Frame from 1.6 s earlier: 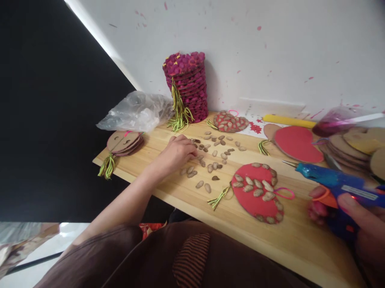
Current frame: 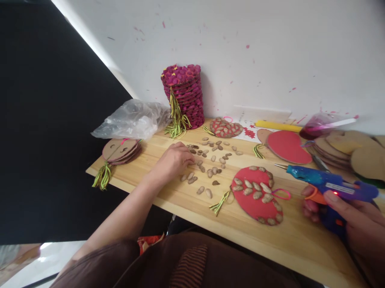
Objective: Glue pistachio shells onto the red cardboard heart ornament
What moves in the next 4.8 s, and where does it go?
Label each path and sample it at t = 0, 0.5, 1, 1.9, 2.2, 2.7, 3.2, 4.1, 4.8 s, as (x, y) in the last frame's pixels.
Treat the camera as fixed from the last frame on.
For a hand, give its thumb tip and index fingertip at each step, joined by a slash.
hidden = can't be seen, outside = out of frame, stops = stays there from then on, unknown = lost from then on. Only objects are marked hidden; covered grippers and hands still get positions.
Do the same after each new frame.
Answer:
blue hot glue gun: (332, 186) (330, 186) (356, 196) (325, 203) (317, 205) (312, 207) (310, 207) stops
pistachio shell: hidden hidden (248, 162) (253, 169) stops
left hand: (193, 160)/(194, 164) (194, 159)/(194, 161) (249, 165)/(242, 162) (254, 173)/(245, 171) stops
right hand: (316, 194)/(312, 195) (312, 193)/(310, 195) (342, 197)/(328, 204) unknown

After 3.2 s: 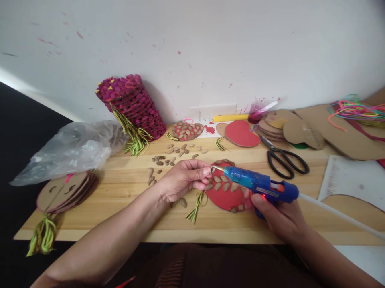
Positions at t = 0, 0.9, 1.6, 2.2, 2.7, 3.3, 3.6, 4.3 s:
right hand: (251, 195)/(250, 202) (253, 193)/(254, 203) (252, 193)/(254, 203) (251, 194)/(253, 203) (248, 198)/(250, 210) (248, 198)/(252, 209) (249, 199)/(252, 209) (250, 192)/(249, 199)

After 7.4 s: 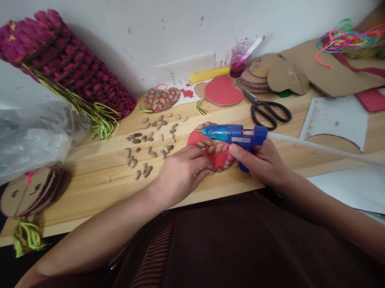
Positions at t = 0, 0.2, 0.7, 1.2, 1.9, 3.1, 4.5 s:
blue hot glue gun: (236, 134) (236, 134) (236, 134) (236, 133) (238, 134) (242, 129) (242, 125)
left hand: (214, 170)/(211, 170) (213, 169)/(210, 171) (211, 168)/(209, 173) (206, 168)/(211, 166) (202, 185)/(212, 168) (134, 147)/(136, 150) (169, 138)/(173, 139)
right hand: (230, 148)/(229, 156) (229, 148)/(228, 156) (229, 147)/(229, 157) (229, 145)/(229, 154) (228, 146)/(229, 151) (230, 141)/(234, 149) (232, 138)/(231, 144)

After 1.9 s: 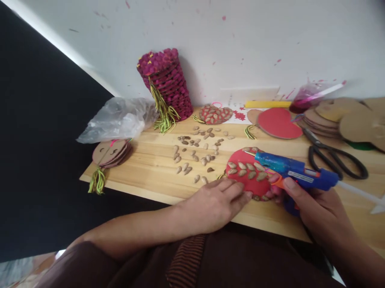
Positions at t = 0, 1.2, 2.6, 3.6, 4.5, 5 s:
blue hot glue gun: (295, 172) (301, 169) (302, 165) (303, 166) (267, 155) (261, 157)
left hand: (236, 205)/(251, 193) (190, 148)/(188, 151) (215, 150)/(217, 151) (215, 141)/(213, 140) stops
right hand: (280, 179)/(277, 185) (284, 175)/(284, 185) (285, 173)/(281, 178) (287, 173)/(283, 181) (252, 164)/(243, 168) (246, 168)/(248, 175)

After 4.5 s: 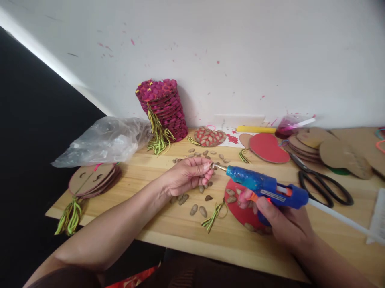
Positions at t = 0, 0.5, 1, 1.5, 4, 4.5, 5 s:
right hand: (253, 197)/(245, 200) (247, 200)/(250, 208) unknown

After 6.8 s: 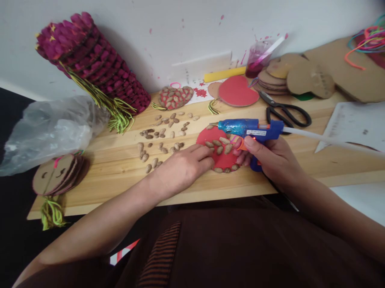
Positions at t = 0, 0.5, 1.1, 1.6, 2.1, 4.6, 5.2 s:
blue hot glue gun: (251, 130) (250, 130) (251, 131) (251, 131) (260, 123) (265, 120) (265, 119)
left hand: (209, 165)/(212, 166) (212, 168)/(208, 171) (208, 165)/(213, 167) (213, 164)/(213, 168) (203, 156)/(207, 154) (163, 124)/(165, 126) (163, 118)/(164, 119)
right hand: (243, 139)/(238, 152) (242, 139)/(237, 150) (241, 139)/(236, 150) (241, 140)/(237, 152) (249, 132)/(243, 145) (250, 128)/(251, 136) (249, 131)/(250, 140)

